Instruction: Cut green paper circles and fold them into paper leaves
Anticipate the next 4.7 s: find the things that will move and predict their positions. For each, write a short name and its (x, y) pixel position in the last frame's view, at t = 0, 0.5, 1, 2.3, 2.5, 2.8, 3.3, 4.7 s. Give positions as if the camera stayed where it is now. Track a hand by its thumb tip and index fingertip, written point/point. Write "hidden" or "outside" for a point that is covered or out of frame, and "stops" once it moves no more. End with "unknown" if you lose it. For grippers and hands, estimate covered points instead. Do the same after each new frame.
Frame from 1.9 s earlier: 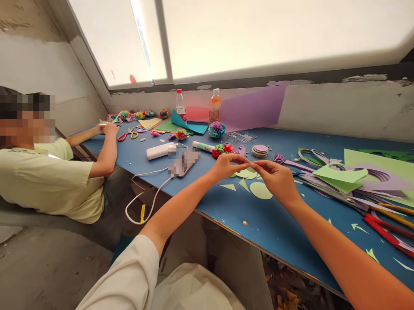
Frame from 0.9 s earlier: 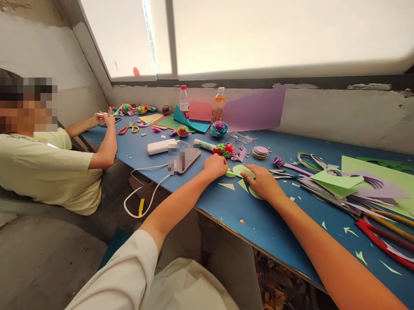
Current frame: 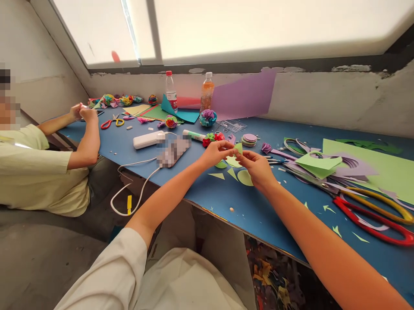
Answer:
light green paper circle: (237, 150) (240, 152) (240, 151) (246, 154) (241, 157) (236, 152) (244, 154) (239, 155)
left hand: (241, 149)/(235, 149) (241, 155)/(237, 153) (241, 153)/(237, 153) (246, 157)/(246, 156) (241, 155)/(241, 157) (238, 154)/(237, 150) (247, 159)/(248, 152) (243, 159)/(241, 156)
right hand: (235, 152)/(233, 154) (240, 150)/(240, 150) (240, 152)/(241, 151) (246, 150)/(242, 147) (246, 157)/(239, 147) (246, 158)/(235, 153) (240, 154)/(241, 147) (239, 154)/(239, 151)

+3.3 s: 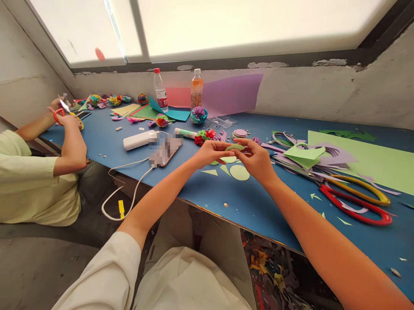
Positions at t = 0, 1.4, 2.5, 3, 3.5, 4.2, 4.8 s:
left hand: (238, 153)/(238, 146) (234, 153)/(232, 151) (234, 149)/(231, 146) (228, 147)/(228, 144) (228, 147)/(230, 145) (228, 151)/(231, 146) (229, 150)/(233, 152)
right hand: (231, 149)/(232, 142) (230, 148)/(230, 146) (237, 153)/(236, 137) (232, 148)/(233, 149) (235, 148)/(236, 149) (236, 151)/(230, 152) (235, 151)/(232, 142)

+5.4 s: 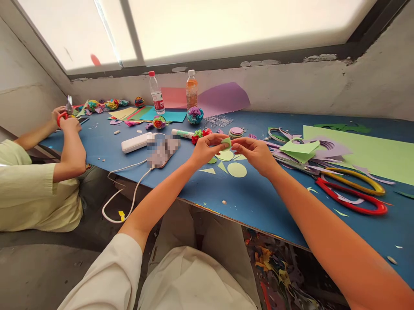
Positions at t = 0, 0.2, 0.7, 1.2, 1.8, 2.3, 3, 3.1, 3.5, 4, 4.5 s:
right hand: (231, 144)/(228, 143) (230, 144)/(224, 147) (230, 142)/(228, 147) (230, 142)/(228, 145) (228, 144)/(227, 141) (228, 145)/(229, 144) (232, 141)/(227, 149) (230, 143)/(228, 149) (239, 136)/(238, 147) (324, 178)/(343, 180) (329, 188)/(339, 182)

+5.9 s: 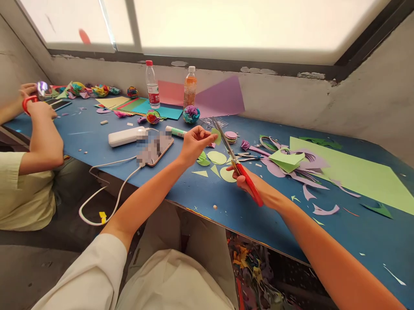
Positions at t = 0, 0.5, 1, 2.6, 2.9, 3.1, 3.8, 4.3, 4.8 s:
light green paper circle: (215, 136) (213, 135) (213, 136) (213, 137) (210, 139) (197, 146) stops
large scissors with red and yellow handles: (235, 163) (235, 164) (235, 164) (237, 166) (263, 161) (275, 158) (284, 167) stops
left hand: (219, 133)/(201, 138) (219, 133)/(200, 138) (219, 132)/(198, 138) (219, 136)/(199, 138) (212, 139)/(205, 139) (201, 147)/(195, 142) (217, 160)/(217, 159) (224, 141)/(229, 124) (216, 130)/(217, 131)
right hand: (232, 171)/(226, 171) (234, 176)/(225, 172) (229, 177)/(226, 172) (231, 177)/(240, 181) unknown

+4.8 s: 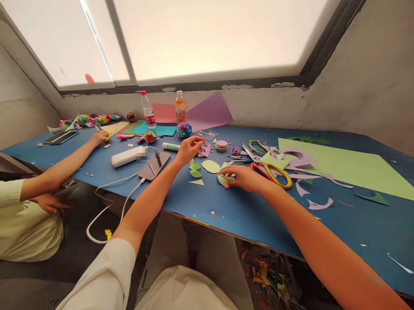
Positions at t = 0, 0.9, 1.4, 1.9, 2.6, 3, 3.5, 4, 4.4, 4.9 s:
light green paper circle: (226, 179) (228, 159) (228, 159) (226, 165) (222, 166) (221, 170) (220, 166) stops
left hand: (203, 142)/(205, 143) (229, 164)/(225, 156) (228, 164)/(225, 155) (227, 170)/(223, 172) (221, 174)/(222, 172) (221, 171)/(218, 173) (220, 160)/(225, 164) (224, 168)/(224, 161) (223, 171)/(226, 164) (223, 166)/(224, 168)
right hand: (225, 186)/(217, 177) (225, 161)/(225, 159) (225, 161)/(224, 160) (224, 164)/(223, 165) (226, 160)/(222, 168) (223, 166)/(222, 161) (226, 169)/(220, 168) (223, 165)/(224, 162) (221, 166)/(223, 163) (220, 166)/(221, 164)

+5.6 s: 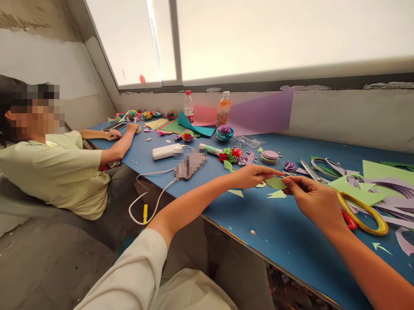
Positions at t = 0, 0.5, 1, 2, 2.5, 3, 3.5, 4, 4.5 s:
left hand: (272, 177)/(282, 176) (280, 188)/(277, 186) (274, 173)/(275, 176) (272, 180)/(279, 177) (275, 176)/(274, 173) (279, 180)/(282, 179) (275, 181)/(280, 181) (281, 180)/(281, 179) (290, 176)/(285, 176)
right hand: (283, 178)/(283, 179) (273, 181)/(277, 177) (280, 181)/(280, 177) (281, 185)/(278, 186) (283, 182)/(281, 184) (284, 183)/(279, 183) (284, 184)/(283, 175) (288, 178)/(284, 173) (283, 181)/(278, 177)

